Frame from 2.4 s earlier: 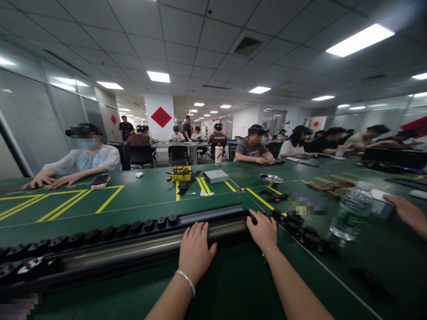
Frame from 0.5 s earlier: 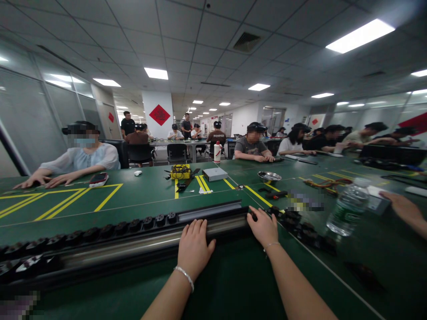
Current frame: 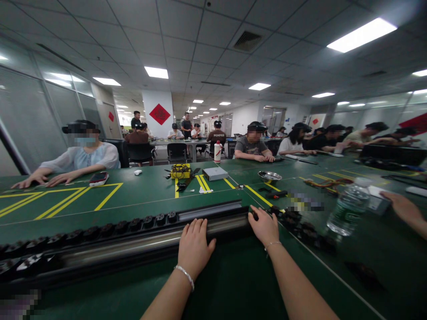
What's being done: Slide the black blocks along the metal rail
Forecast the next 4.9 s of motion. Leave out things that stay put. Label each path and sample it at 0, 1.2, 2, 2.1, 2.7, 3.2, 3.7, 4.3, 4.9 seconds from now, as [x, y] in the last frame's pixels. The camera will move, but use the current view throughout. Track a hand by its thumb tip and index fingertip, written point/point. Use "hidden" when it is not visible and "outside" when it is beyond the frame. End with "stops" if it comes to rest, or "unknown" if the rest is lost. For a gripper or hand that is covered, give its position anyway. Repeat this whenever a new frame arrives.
left hand: [213, 238]/[207, 220] [213, 238]/[207, 220] [213, 239]/[207, 220] [213, 239]/[207, 220] [213, 238]/[207, 220] [214, 240]/[210, 219] [220, 242]/[215, 218] [220, 239]/[216, 219] unknown

